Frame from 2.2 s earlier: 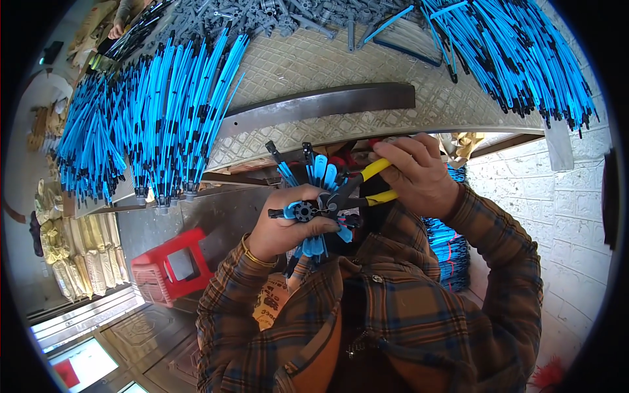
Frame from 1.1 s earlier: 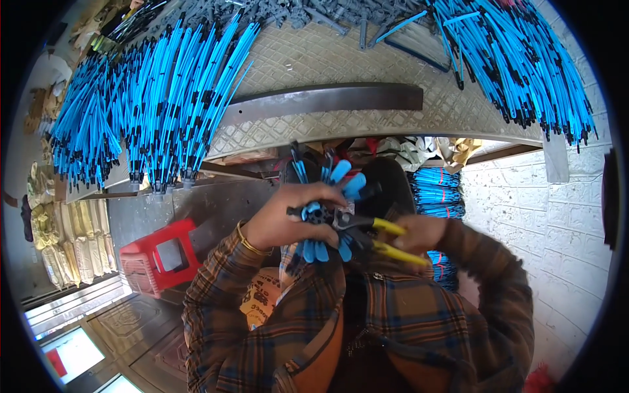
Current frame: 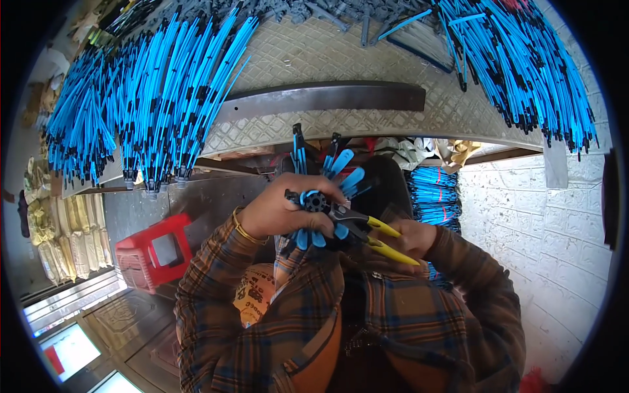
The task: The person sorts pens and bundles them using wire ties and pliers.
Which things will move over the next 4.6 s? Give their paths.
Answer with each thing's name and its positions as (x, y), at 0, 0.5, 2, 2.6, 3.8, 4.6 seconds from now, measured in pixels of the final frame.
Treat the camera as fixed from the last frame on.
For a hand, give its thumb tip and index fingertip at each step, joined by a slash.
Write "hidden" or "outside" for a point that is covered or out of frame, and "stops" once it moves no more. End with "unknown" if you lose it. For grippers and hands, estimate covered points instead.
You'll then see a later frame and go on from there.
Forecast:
yellow-handled pliers: (371, 232) (369, 227) (365, 230) (388, 211) (481, 116) (481, 116)
small blue rib assembly with black hub: (317, 198) (316, 195) (321, 206) (341, 205) (178, 347) hidden
left hand: (326, 231)/(338, 203) (333, 227)/(338, 196) (331, 241)/(350, 209) (348, 238)/(362, 209) (100, 306)/(68, 246) (104, 128)/(88, 102)
right hand: (396, 244)/(370, 238) (393, 248)/(361, 229) (386, 239)/(378, 250) (412, 237)/(409, 226) (282, 269)/(262, 218) (172, 118)/(188, 112)

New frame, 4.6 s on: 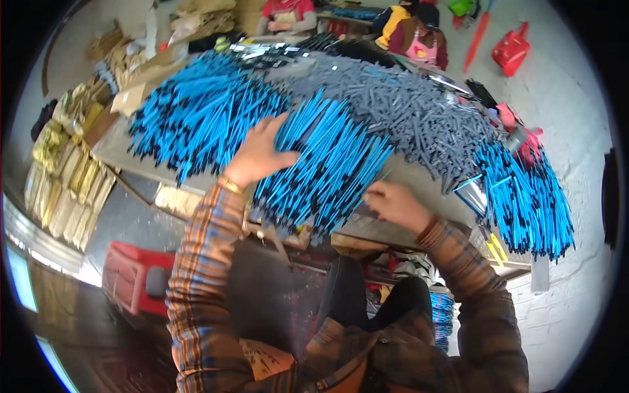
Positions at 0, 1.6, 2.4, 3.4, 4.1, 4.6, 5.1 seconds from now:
large bundle of blue rib assemblies: (322, 165) (322, 165) (322, 165) (322, 165) (322, 165) (322, 165) (329, 179)
red plastic string: hidden hidden (548, 336) (475, 217) (517, 205) (341, 157) (329, 179)
left hand: (292, 157)/(279, 121) (510, 266)/(504, 282) (509, 271)/(504, 274) (528, 169)/(520, 159) (473, 173)/(467, 158) (261, 130)/(264, 128) (283, 177)/(293, 170)

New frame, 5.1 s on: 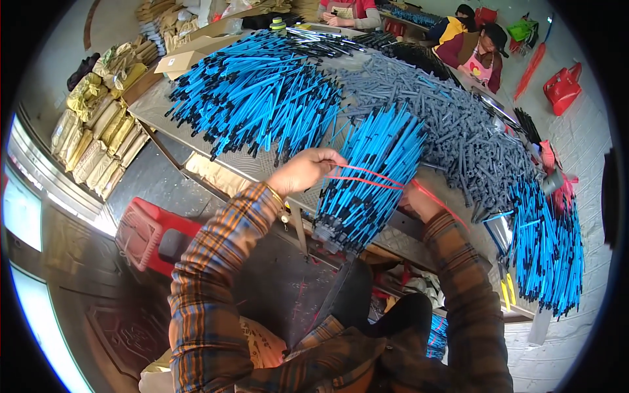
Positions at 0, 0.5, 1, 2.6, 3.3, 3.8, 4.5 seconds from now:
large bundle of blue rib assemblies: (371, 177) (364, 169) (364, 167) (398, 127) (412, 138) (411, 128) (409, 367)
red plastic string: (374, 178) (369, 166) (371, 165) (379, 192) (385, 191) (382, 199) (362, 387)
left hand: (329, 166)/(340, 161) (322, 152)/(321, 147) (347, 167)/(349, 160) (354, 119)/(368, 122) (370, 111)/(391, 110) (361, 111)/(385, 119) (414, 365)/(414, 368)
right hand: (404, 178)/(400, 190) (406, 177)/(404, 190) (393, 173)/(382, 176) (422, 153)/(419, 139) (423, 139)/(414, 127) (418, 145)/(404, 135) (455, 329)/(445, 326)

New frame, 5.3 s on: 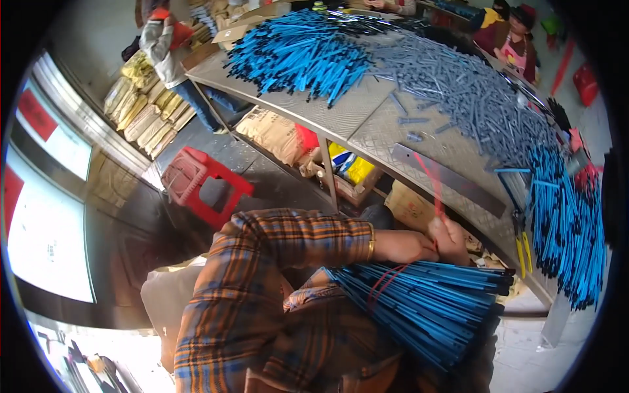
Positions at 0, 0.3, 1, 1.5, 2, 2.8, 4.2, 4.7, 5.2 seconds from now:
large bundle of blue rib assemblies: (418, 303) (422, 268) (409, 272) (409, 268) (418, 270) (421, 278) (413, 287) (418, 260) (421, 254)
red plastic string: (391, 277) (405, 249) (424, 249) (421, 238) (420, 249) (416, 270) (417, 273) (414, 246) (419, 236)
left hand: (435, 255)/(433, 260) (432, 228)/(426, 232) (416, 251)/(413, 248) (415, 251)/(420, 243) (421, 254)/(415, 246) (395, 284)/(403, 273) (396, 273)/(398, 272) (408, 245)/(407, 251) (409, 240)/(412, 246)
right hand: (437, 223)/(429, 231) (480, 283)/(474, 285) (441, 257)/(445, 259) (454, 236)/(443, 241) (410, 292)/(402, 277) (411, 288)/(404, 285) (439, 277)/(439, 278) (428, 253)/(427, 241) (432, 244)/(429, 247)

